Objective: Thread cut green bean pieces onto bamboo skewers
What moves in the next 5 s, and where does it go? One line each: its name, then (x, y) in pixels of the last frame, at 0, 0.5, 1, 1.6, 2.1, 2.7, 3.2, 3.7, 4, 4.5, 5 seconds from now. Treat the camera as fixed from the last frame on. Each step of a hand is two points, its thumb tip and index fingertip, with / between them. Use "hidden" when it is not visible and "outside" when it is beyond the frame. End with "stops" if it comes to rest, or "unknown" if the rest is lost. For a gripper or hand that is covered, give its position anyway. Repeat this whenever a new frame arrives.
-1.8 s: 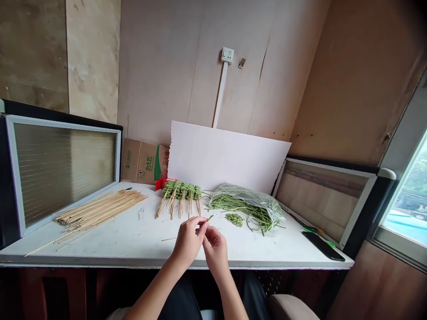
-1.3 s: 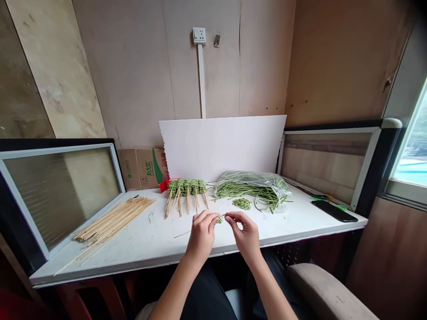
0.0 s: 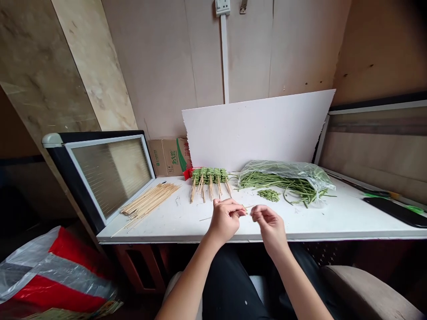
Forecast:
long green bean: (239, 210) (210, 232) (216, 230) (227, 222) (237, 221) (235, 216) (231, 220) (221, 237) (223, 234) (232, 243) (230, 230)
short green bean piece: hidden hidden hidden hidden hidden hidden (256, 215) (270, 222) (269, 225) hidden hidden
left hand: (239, 208)/(246, 213) (219, 194)/(222, 194) (224, 196)/(226, 195) (239, 209)/(237, 197) (245, 217)/(248, 202) (244, 216)/(247, 218) (242, 216)/(241, 223) (234, 205)/(236, 207) (238, 212)/(238, 205) (251, 222)/(247, 210) (249, 218)/(247, 218)
right hand: (258, 209)/(257, 213) (269, 202)/(270, 201) (267, 188)/(268, 190) (242, 215)/(241, 205) (248, 215)/(246, 214) (251, 214)/(248, 216) (254, 212)/(253, 215) (266, 216)/(266, 216) (276, 206)/(271, 204) (247, 217)/(243, 216) (249, 215)/(247, 215)

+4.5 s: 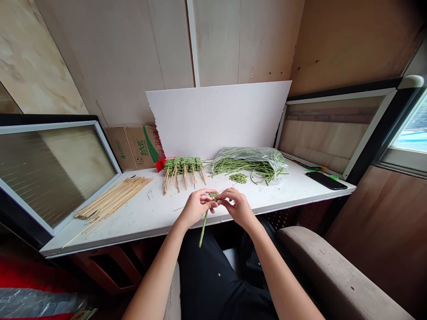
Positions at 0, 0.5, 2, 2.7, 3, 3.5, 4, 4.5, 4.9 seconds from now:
long green bean: (204, 225) (202, 214) (210, 204) (208, 205) (208, 205) (210, 198) (215, 200) (218, 206) (212, 203)
short green bean piece: hidden hidden (236, 203) (236, 193) stops
left hand: (220, 203)/(218, 193) (219, 200)/(217, 200) (219, 203)/(218, 206) (217, 202)/(216, 206) (216, 202)/(216, 205) (214, 200)/(217, 194) (218, 203)/(219, 199) (219, 206)/(220, 211) (221, 201)/(220, 206)
right hand: (218, 199)/(213, 199) (219, 197)/(218, 198) (238, 200)/(237, 201) (237, 189)/(238, 192) (240, 190)/(240, 193) (236, 191)/(233, 190) (224, 199)/(223, 198) (225, 203)/(221, 206) (225, 199)/(224, 199)

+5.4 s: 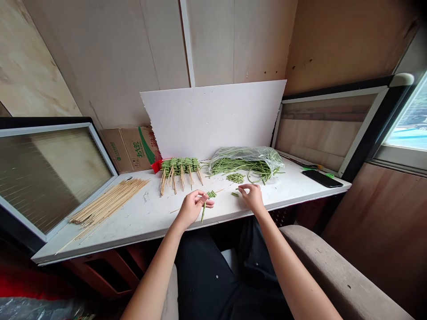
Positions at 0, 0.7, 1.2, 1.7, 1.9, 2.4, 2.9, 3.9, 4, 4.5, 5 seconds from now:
long green bean: (204, 211) (211, 203) (221, 205) (230, 210) (231, 211) (228, 208) (234, 203) (232, 208) (233, 210) (235, 216) (230, 214)
left hand: (210, 193)/(207, 198) (206, 187)/(202, 192) (225, 203)/(222, 198) (230, 210)/(233, 218) (230, 210)/(233, 219) (232, 206)/(237, 209) (232, 208)/(231, 205) (235, 206)/(235, 212) (236, 209)/(237, 211) (232, 216)/(237, 223) (234, 209)/(233, 218)
right hand: (240, 188)/(239, 189) (217, 218)/(216, 206) (233, 204)/(232, 206) (234, 206)/(234, 212) (233, 206)/(234, 212) (233, 208)/(231, 207) (243, 197)/(241, 197) (240, 206)/(232, 204) (241, 206)/(234, 208) (237, 211)/(236, 216) (252, 191)/(250, 192)

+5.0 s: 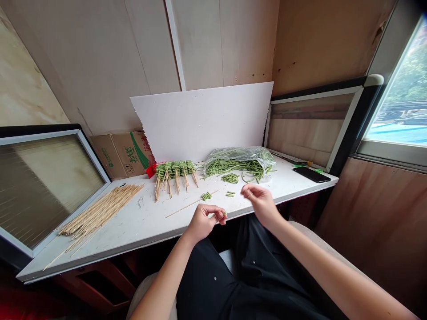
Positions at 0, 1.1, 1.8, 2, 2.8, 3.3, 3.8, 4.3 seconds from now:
long green bean: (223, 215) (217, 209) (223, 207) (222, 208) (214, 208) (215, 205) (220, 210) hidden
short green bean piece: hidden hidden hidden hidden (236, 190) (242, 193) stops
left hand: (226, 210)/(226, 218) (221, 206)/(221, 205) (224, 207)/(223, 206) (225, 208)/(225, 209) (222, 204)/(221, 208) (217, 200)/(216, 202) (221, 207)/(219, 206) (198, 207)/(199, 204)
right hand: (243, 190)/(241, 192) (234, 189)/(230, 191) (225, 210)/(223, 208) (226, 207)/(223, 210) (236, 192)/(233, 192) (244, 192)/(243, 192) (222, 213)/(219, 211) (232, 193)/(231, 193)

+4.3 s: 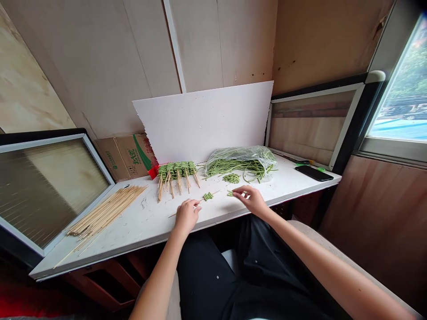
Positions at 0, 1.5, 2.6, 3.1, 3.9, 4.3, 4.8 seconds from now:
bamboo skewer with green bean pieces: (200, 201) (215, 186) (216, 189) (215, 190) (212, 188) (215, 189) (218, 190)
short green bean piece: (232, 192) (248, 172) (249, 174) (248, 175) (246, 175) (245, 175) (238, 185)
left hand: (200, 207)/(201, 204) (191, 197)/(195, 197) (193, 199)/(197, 200) (192, 200)/(196, 201) (183, 201)/(192, 198) (184, 204)/(195, 200) (188, 204)/(197, 201)
right hand: (233, 193)/(232, 193) (251, 174)/(245, 175) (251, 175)/(247, 176) (250, 176)/(247, 179) (248, 176)/(247, 182) (248, 175)/(247, 181) (238, 184)/(239, 191)

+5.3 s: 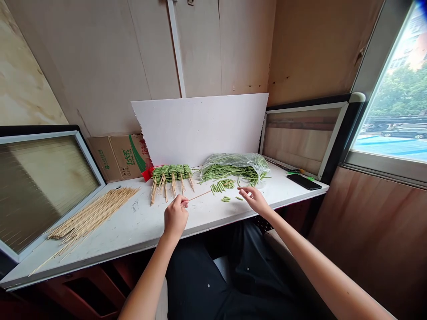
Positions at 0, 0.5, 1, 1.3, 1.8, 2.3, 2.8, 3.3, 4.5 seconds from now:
short green bean piece: (239, 199) (239, 197) (238, 190) (240, 188) (242, 179) (237, 174) (230, 182) (228, 186) (227, 188)
short green bean piece: (222, 186) (220, 196) (218, 197) (216, 194) (217, 192) (218, 189) (215, 194) stops
left hand: (182, 203)/(188, 202) (184, 207)/(189, 208) (185, 211)/(187, 212) (186, 208)/(187, 209) (189, 205)/(191, 207) (193, 201)/(193, 204) (189, 207)/(188, 211) (189, 207)/(190, 210) (187, 210)/(189, 212)
right hand: (239, 190)/(237, 191) (239, 196)/(239, 197) (239, 191)/(236, 189) (240, 186)/(237, 186) (240, 180)/(237, 181) (236, 174)/(233, 176) (233, 181)/(231, 181) (229, 186)/(226, 187) (227, 187)/(226, 189)

